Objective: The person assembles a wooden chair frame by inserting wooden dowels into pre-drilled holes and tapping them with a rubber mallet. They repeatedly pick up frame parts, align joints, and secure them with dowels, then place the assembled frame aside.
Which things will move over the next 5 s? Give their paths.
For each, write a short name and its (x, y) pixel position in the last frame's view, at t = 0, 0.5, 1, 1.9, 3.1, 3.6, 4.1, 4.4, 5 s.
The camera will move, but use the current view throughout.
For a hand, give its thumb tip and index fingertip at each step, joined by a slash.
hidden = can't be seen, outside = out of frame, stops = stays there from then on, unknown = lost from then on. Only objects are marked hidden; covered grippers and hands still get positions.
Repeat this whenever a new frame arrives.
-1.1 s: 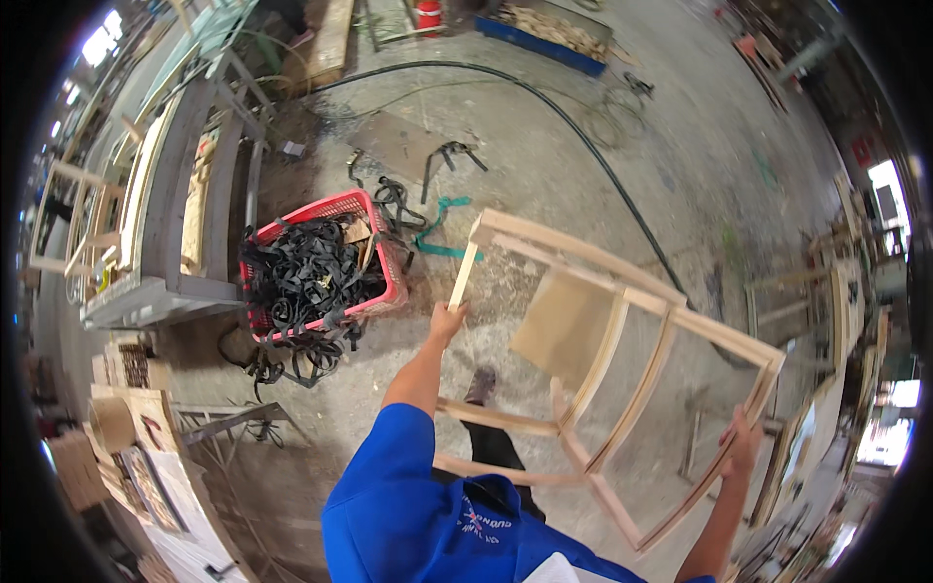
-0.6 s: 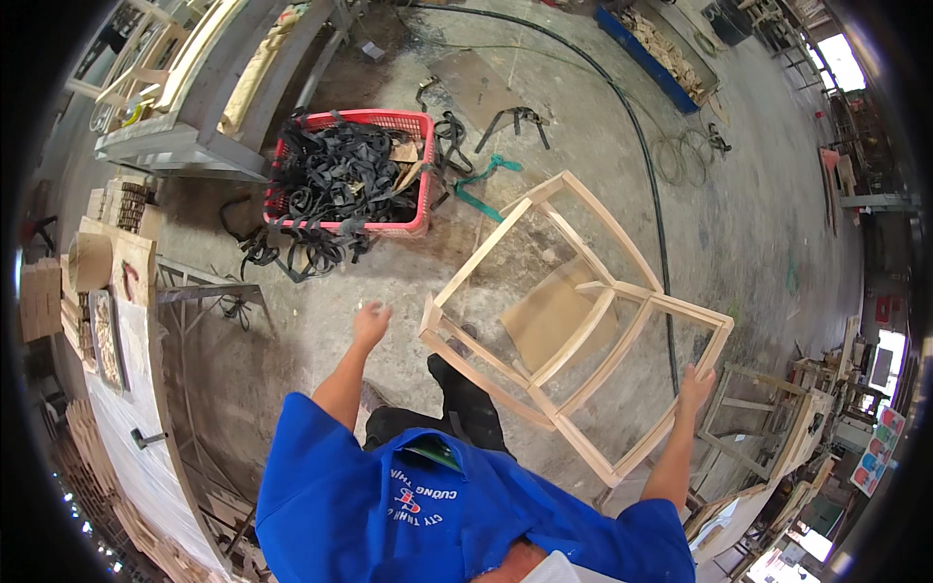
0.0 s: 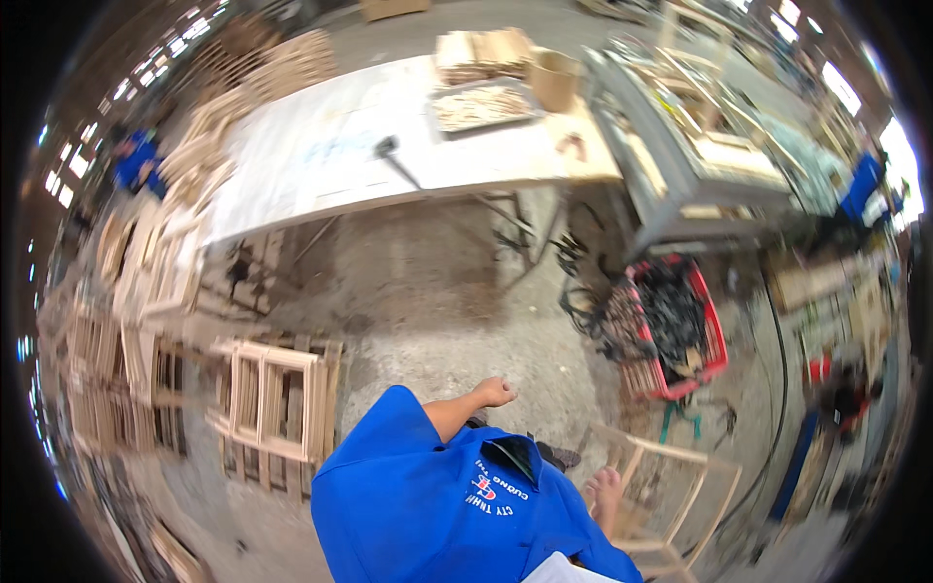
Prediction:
short wooden rail: hidden (216, 186) (216, 186) (215, 173) (325, 154) (339, 153) (338, 147) (338, 152) (335, 138)
short wooden rail: hidden (213, 183) (213, 183) (215, 166) (323, 141) (337, 136) (339, 126) stops
small wooden dowel: hidden hidden hidden hidden hidden hidden (385, 129) (366, 150) (371, 117)
left hand: (523, 392)/(512, 391) (343, 365)/(344, 377) (309, 293)/(312, 302) (212, 186)/(212, 172) (336, 162)/(339, 149) (347, 160)/(348, 146) (355, 158)/(356, 141) (362, 158)/(361, 149) (352, 135)/(356, 134)
right hand: (604, 473)/(606, 469) (522, 364)/(523, 367) (436, 257)/(436, 262) (354, 256)/(362, 265) (413, 184)/(419, 188) (477, 133)/(482, 134) (390, 139)/(394, 138) (372, 163)/(372, 160) (374, 127)/(377, 128)

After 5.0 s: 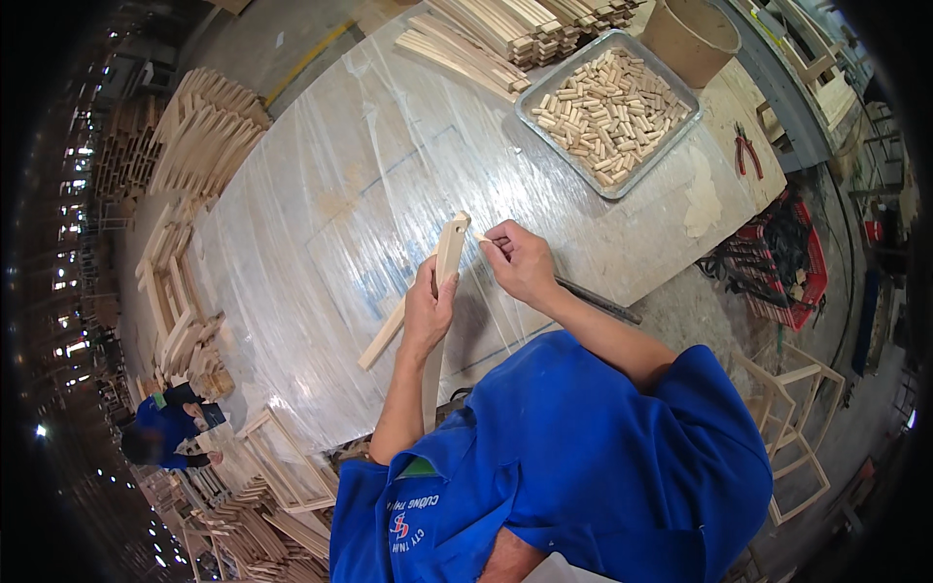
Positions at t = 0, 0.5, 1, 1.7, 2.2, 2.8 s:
short wooden rail: (402, 306) (402, 306) (402, 306) (402, 306) (417, 284) (412, 300)
small wooden dowel: (483, 239) (480, 234) (492, 240) (493, 268) stops
small wooden dowel: hidden hidden hidden hidden (609, 173) (494, 229)
left hand: (453, 277)/(448, 260) (463, 278)/(448, 253) (471, 288)/(459, 259) (467, 297)/(461, 275) (440, 265)/(426, 252) (446, 284)/(432, 247)
right hand: (486, 244)/(491, 240) (489, 242)/(493, 237) (488, 241)/(492, 242) (615, 160)/(615, 160) (604, 178)/(607, 175) (501, 235)/(500, 227)

